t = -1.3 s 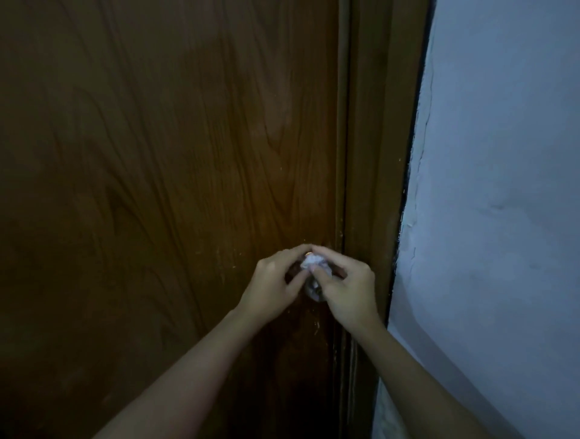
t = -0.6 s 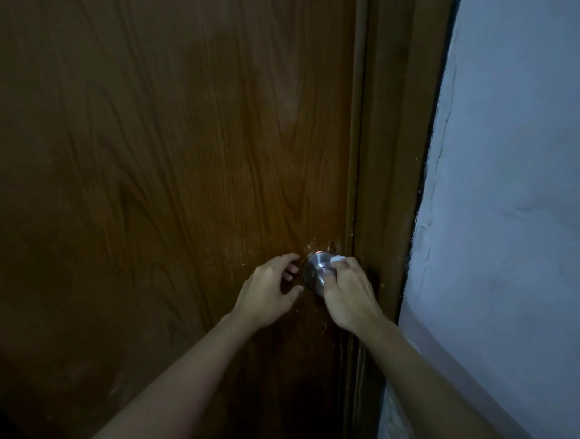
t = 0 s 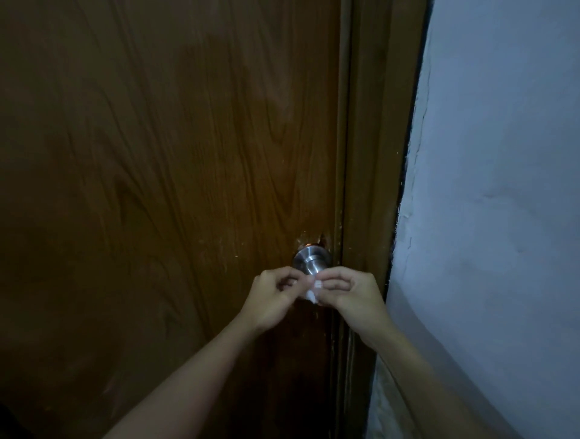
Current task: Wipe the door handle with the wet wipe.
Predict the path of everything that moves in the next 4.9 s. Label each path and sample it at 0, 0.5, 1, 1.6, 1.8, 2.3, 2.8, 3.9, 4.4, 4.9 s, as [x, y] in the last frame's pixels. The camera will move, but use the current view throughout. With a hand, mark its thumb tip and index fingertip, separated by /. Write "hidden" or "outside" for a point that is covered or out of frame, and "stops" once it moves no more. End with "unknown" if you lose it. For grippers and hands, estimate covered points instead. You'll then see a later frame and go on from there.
white wet wipe: [313, 291] [316, 271] [309, 266] [313, 270] [316, 274] [319, 280] [317, 308] [315, 290] [283, 322] [225, 411]
left hand: [315, 279]/[316, 280] [302, 271]/[300, 255] [280, 242]/[297, 248] [297, 249]/[293, 258] [299, 253]/[296, 260] [302, 264]/[300, 268] [297, 282]/[297, 287] [291, 251]/[292, 259] [277, 289]/[276, 292] [217, 394]/[241, 390]
right hand: [313, 292]/[312, 278] [331, 259]/[327, 251] [340, 246]/[333, 242] [326, 258]/[323, 247] [328, 279]/[329, 271] [328, 281]/[331, 277] [335, 298]/[335, 304] [342, 264]/[334, 262] [293, 300]/[306, 289] [252, 392]/[260, 344]

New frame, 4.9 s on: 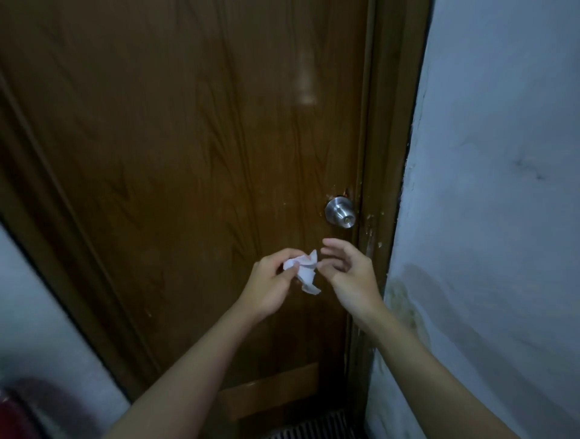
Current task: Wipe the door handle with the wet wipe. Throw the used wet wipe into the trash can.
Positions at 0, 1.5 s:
white wet wipe: [304, 271] outside
left hand: [299, 263]/[313, 259] outside
right hand: [318, 262]/[321, 238] outside

